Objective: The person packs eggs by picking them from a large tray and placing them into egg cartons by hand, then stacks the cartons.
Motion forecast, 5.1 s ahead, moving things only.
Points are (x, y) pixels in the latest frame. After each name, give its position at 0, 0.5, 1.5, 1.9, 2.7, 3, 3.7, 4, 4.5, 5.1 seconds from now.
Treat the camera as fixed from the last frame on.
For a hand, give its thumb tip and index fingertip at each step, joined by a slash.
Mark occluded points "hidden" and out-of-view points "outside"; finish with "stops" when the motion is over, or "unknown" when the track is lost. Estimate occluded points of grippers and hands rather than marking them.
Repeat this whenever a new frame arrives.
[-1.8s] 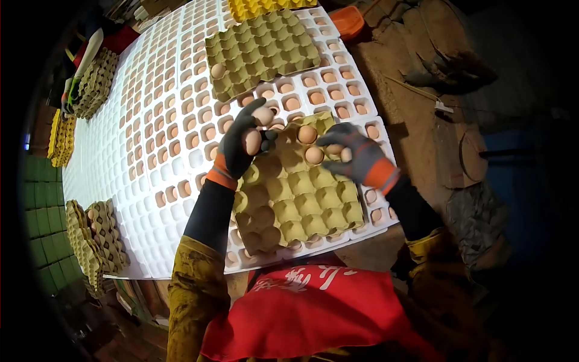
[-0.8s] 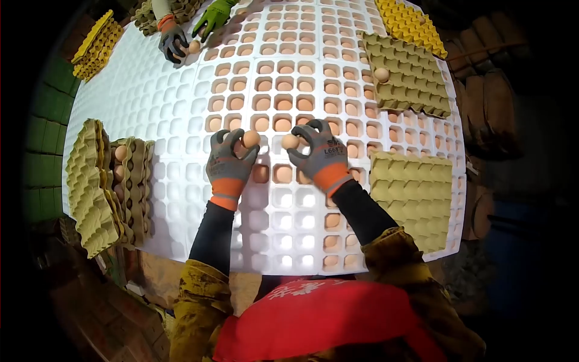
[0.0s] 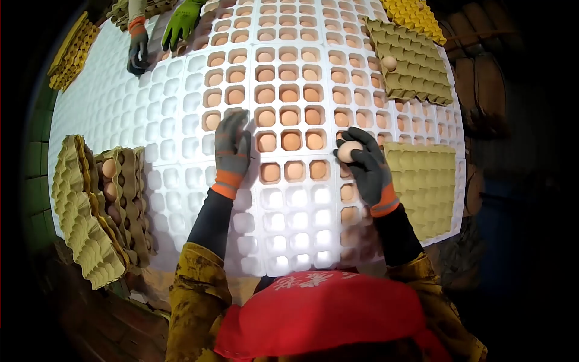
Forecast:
olive pulp egg tray: (420, 190) (420, 190) (429, 186) (61, 271) (60, 253) (54, 212) (56, 216) stops
handful of brown eggs: hidden hidden hidden hidden hidden hidden (89, 256) (110, 236) (88, 224) (169, 251)
handful of brown eggs: hidden hidden hidden hidden hidden hidden (118, 272) (117, 243) (106, 224) (274, 244)
left hand: (244, 133)/(246, 114) (216, 203)/(202, 186) (384, 282)/(351, 258) outside/(101, 347) (81, 303)/(77, 285) (57, 251)/(61, 240) (90, 262)/(88, 248) (118, 245)/(112, 231) (96, 236)/(90, 214) (185, 264)/(173, 243)
right hand: (356, 151)/(350, 132) (209, 156)/(197, 140) (487, 211)/(483, 185) unknown

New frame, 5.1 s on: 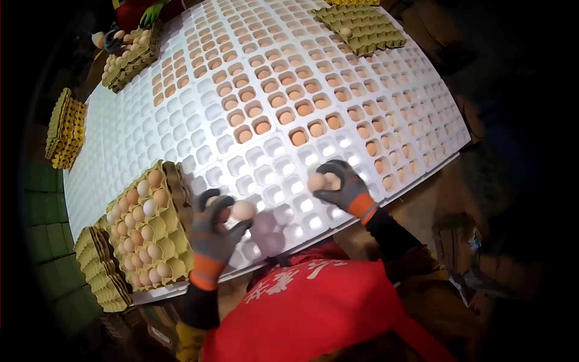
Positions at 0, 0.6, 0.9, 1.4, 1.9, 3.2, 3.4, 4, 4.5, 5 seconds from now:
handful of brown eggs: (233, 211) (278, 151) (276, 144) hidden hidden hidden hidden hidden hidden hidden
handful of brown eggs: (323, 182) (358, 140) (357, 145) (344, 137) hidden hidden hidden hidden hidden hidden
handful of brown eggs: hidden hidden hidden hidden hidden (104, 213) (128, 197) (303, 174) hidden hidden
handful of brown eggs: hidden hidden hidden hidden hidden (134, 193) (146, 190) (340, 166) hidden hidden
left hand: (251, 221)/(236, 198) (287, 149)/(285, 135) (280, 143)/(270, 132) (302, 179)/(303, 165) (147, 256)/(131, 239) (109, 214)/(104, 196) (130, 207)/(128, 193) (310, 188)/(303, 168) (334, 195)/(333, 176) (288, 194)/(280, 173)
right hand: (321, 193)/(326, 169) (362, 127)/(352, 119) (355, 154)/(351, 139) (343, 143)/(341, 126) (223, 190)/(209, 174) (138, 202)/(137, 186) (144, 198)/(152, 183) (337, 174)/(346, 159) (373, 170)/(366, 159) (361, 174)/(356, 162)

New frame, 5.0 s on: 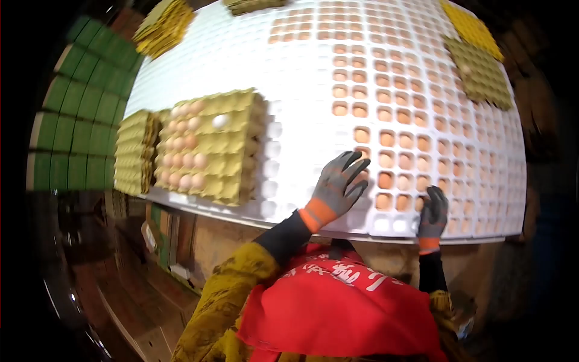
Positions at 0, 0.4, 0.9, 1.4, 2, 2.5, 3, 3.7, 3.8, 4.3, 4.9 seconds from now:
handful of brown eggs: hidden (178, 183) (165, 164) (154, 145) (182, 155) (358, 220) (363, 212) hidden hidden hidden hidden
handful of brown eggs: hidden (186, 183) (190, 161) (189, 115) (399, 212) (401, 236) (394, 224) hidden hidden hidden hidden
handful of brown eggs: hidden hidden hidden hidden hidden hidden hidden hidden (166, 180) (140, 172) (154, 146)
handful of brown eggs: hidden hidden hidden hidden hidden hidden hidden hidden hidden (178, 109) (182, 98)
left hand: (358, 181)/(364, 158) (176, 197)/(175, 178) (167, 173)/(166, 155) (156, 145)/(159, 133) (188, 171)/(183, 146) (352, 225)/(358, 210) (348, 201)/(350, 181) (182, 174)/(167, 159) (173, 179)/(162, 166) (132, 173)/(141, 164) (157, 153)/(155, 135)
right hand: (423, 202)/(425, 189) (192, 199)/(188, 179) (181, 166)/(187, 148) (193, 125)/(181, 122) (385, 221)/(400, 201) (392, 232)/(400, 216) (423, 225)/(422, 212) (265, 156)/(259, 135) (200, 138)/(195, 120) (170, 111)/(172, 107) (174, 108)/(177, 97)

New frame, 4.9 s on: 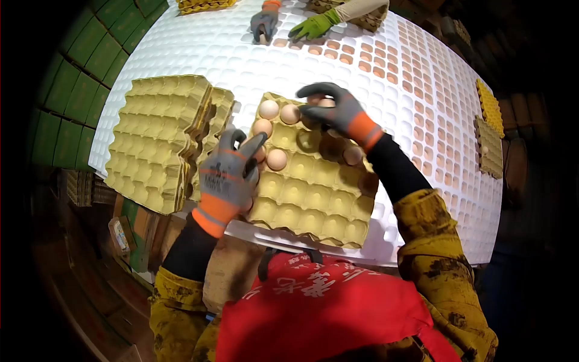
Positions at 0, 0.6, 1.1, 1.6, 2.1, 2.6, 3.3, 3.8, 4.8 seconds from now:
handful of brown eggs: (253, 156) (301, 131) (369, 76) hidden hidden hidden hidden hidden hidden
handful of brown eggs: (321, 103) (436, 166) (391, 80) (387, 89) hidden hidden hidden hidden hidden
handful of brown eggs: hidden hidden hidden hidden hidden (243, 200) (230, 181) (282, 92) hidden
handful of brown eggs: hidden hidden hidden hidden hidden (270, 104) (275, 117) (370, 82) (380, 96)
left hand: (256, 167)/(264, 139) (305, 151)/(300, 124) (374, 81)/(364, 71) (350, 58)/(352, 50) (321, 54)/(321, 48) (251, 207)/(231, 186) (224, 177)/(225, 166) (279, 75)/(287, 78) (346, 58)/(346, 53)
right hand: (305, 112)/(303, 94) (440, 164)/(435, 159) (385, 83)/(393, 78) (411, 84)/(413, 78) (395, 100)/(393, 83) (284, 109)/(262, 95) (275, 129)/(253, 114) (367, 90)/(368, 79) (408, 102)/(412, 91)

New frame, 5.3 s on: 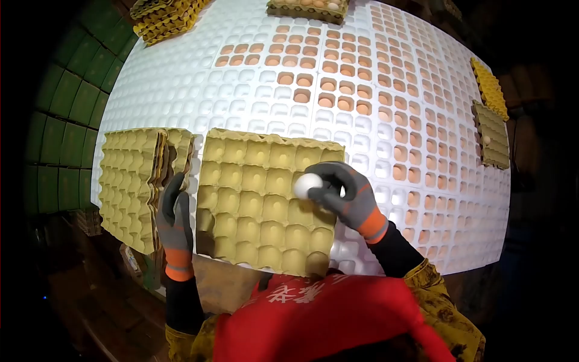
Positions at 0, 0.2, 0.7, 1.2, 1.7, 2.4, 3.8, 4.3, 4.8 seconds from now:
olive pulp egg tray: (268, 201) (268, 201) (265, 201) (265, 201) (356, 202) (383, 205) (121, 179) stops
white egg: (308, 186) (344, 167) (342, 182) (296, 180) (400, 186) (495, 171) (487, 152) stops
handful of brown eggs: hidden hidden hidden hidden hidden hidden hidden (274, 265) (275, 235)
handful of brown eggs: hidden hidden hidden hidden hidden hidden hidden (327, 265) (337, 252)
left hand: (180, 195)/(178, 177) (183, 209)/(179, 192) (194, 203)/(187, 190) (194, 214)/(190, 203) (300, 218)/(300, 198) (369, 217)/(362, 201) (147, 246)/(133, 228) (276, 273)/(277, 251) (281, 249)/(293, 237)
right hand: (312, 196)/(312, 171) (367, 172)/(346, 153) (350, 193)/(350, 167) (332, 231)/(336, 207) (446, 236)/(472, 211) (495, 169)/(501, 171) (355, 257)/(353, 241) (330, 275)/(329, 254) (336, 258)/(338, 231)

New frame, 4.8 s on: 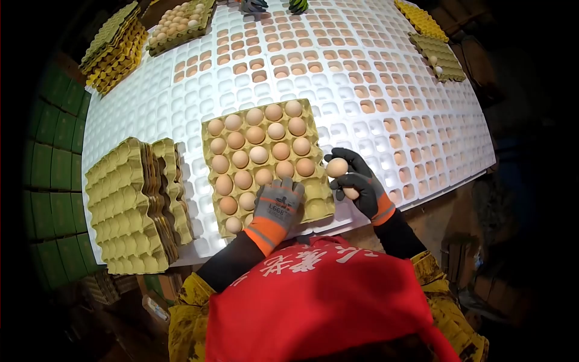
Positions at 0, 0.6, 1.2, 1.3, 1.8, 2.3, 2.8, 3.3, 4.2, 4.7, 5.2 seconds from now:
handful of brown eggs: (280, 192) (268, 161) (279, 80) (280, 84) hidden hidden hidden hidden hidden hidden hidden
handful of brown eggs: (342, 176) (308, 162) (304, 80) (316, 75) (301, 80) hidden hidden hidden hidden hidden hidden
handful of brown eggs: hidden hidden hidden hidden hidden hidden (253, 152) (279, 149) (279, 78) (275, 93) hidden
handful of brown eggs: hidden hidden hidden hidden hidden hidden (301, 146) (299, 125) (335, 87) (315, 94) (315, 94)
left hand: (291, 204)/(297, 187) (282, 179)/(283, 163) (283, 86)/(278, 76) (280, 89)/(278, 80) (253, 90)/(257, 75) (217, 132)/(218, 119) (258, 161)/(259, 146) (284, 156)/(289, 140) (282, 86)/(277, 74) (281, 96)/(284, 97) (253, 99)/(257, 95)
right hand: (343, 176)/(334, 155) (310, 171)/(306, 156) (303, 83)/(306, 71) (309, 74)/(309, 64) (336, 77)/(333, 65) (261, 91)/(259, 85) (306, 154)/(297, 136) (301, 137)/(300, 116) (329, 92)/(332, 78) (328, 87)/(323, 83) (333, 89)/(331, 75)

